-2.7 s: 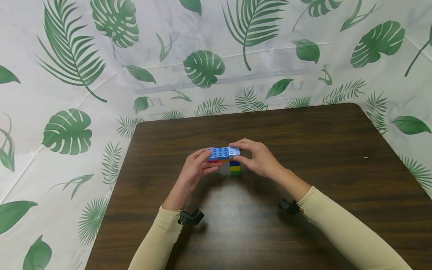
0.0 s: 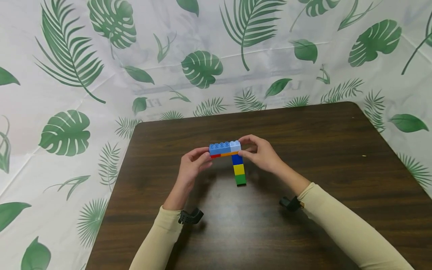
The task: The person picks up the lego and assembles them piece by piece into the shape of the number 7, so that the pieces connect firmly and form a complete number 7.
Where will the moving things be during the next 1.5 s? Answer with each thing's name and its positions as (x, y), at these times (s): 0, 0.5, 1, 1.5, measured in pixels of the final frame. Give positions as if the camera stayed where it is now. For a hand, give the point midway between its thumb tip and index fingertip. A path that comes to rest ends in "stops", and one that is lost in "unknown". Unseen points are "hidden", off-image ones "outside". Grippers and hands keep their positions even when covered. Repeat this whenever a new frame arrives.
multicolored lego number 7 assembly: (231, 155) (232, 158) (234, 162) (234, 164)
left hand: (212, 151) (213, 156) (216, 161) (217, 163)

